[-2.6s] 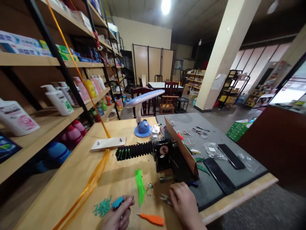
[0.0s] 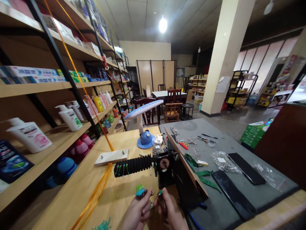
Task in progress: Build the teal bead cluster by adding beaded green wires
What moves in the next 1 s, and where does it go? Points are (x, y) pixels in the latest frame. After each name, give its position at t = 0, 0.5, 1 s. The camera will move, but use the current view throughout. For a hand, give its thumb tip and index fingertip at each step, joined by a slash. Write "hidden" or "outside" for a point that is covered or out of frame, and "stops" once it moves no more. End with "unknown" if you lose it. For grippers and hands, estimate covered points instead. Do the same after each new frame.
teal-blue lighter: (141, 192) (149, 186) (149, 185)
beaded green wire: (156, 200) (161, 192) (161, 191)
left hand: (151, 189)/(151, 192) (159, 183)/(155, 190) (159, 183)/(154, 189)
right hand: (163, 188)/(157, 204) (164, 181)/(159, 194) (160, 183)/(160, 190)

